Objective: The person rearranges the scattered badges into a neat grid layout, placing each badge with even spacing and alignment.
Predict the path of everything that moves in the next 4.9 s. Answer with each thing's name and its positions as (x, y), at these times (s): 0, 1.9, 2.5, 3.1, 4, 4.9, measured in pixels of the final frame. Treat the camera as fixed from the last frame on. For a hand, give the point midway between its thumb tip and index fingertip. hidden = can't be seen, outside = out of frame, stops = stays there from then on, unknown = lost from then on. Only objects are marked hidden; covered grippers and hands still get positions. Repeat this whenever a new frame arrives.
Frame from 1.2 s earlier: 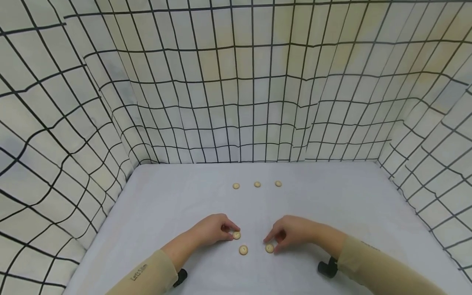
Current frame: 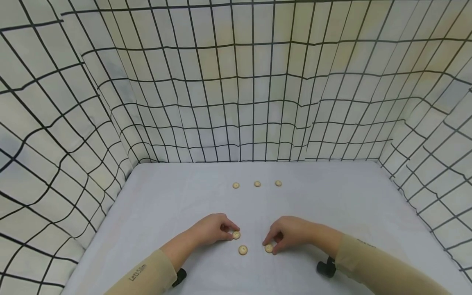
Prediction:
round wooden badge: (269, 248) (272, 233) (279, 212) (282, 200) (282, 194) (281, 195)
right hand: (258, 248) (263, 232) (270, 213) (273, 201) (272, 195) (271, 195)

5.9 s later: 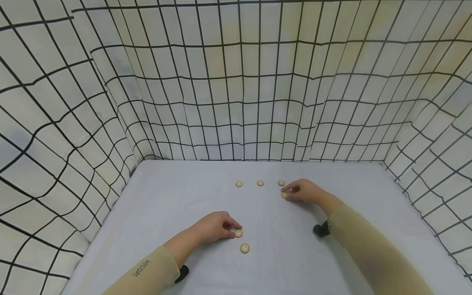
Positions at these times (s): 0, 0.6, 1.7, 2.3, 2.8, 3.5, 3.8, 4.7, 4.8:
round wooden badge: (245, 248) (245, 248) (245, 248) (245, 248) (245, 248) (246, 250) (247, 250) (255, 237) (256, 233)
right hand: (275, 194) (274, 198) (253, 231) (239, 244) (236, 248) (237, 249) (237, 249) (245, 237) (246, 233)

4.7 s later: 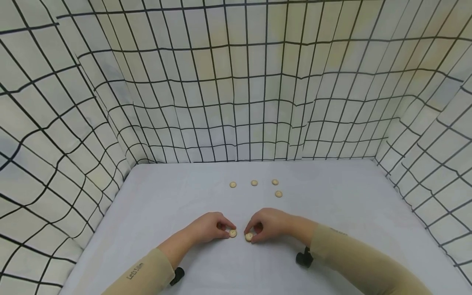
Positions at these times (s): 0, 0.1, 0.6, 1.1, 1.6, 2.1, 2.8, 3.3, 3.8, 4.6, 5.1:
round wooden badge: (249, 237) (250, 232) (254, 214) (257, 200) (256, 196) stops
right hand: (239, 237) (240, 233) (244, 214) (246, 201) (246, 196) (245, 196) (245, 195) (253, 190) (266, 193) stops

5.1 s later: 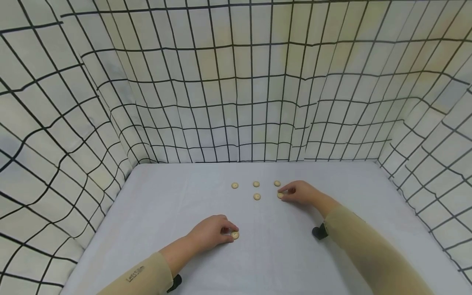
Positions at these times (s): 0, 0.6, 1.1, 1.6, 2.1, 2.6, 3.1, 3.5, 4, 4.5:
round wooden badge: (235, 235) (235, 235) (235, 235) (235, 236) (231, 231) (230, 220) (228, 205) (232, 198) (233, 197) hidden
left hand: (227, 235) (227, 235) (227, 234) (227, 236) (224, 231) (221, 220) (220, 205) (223, 198) (225, 197) unknown

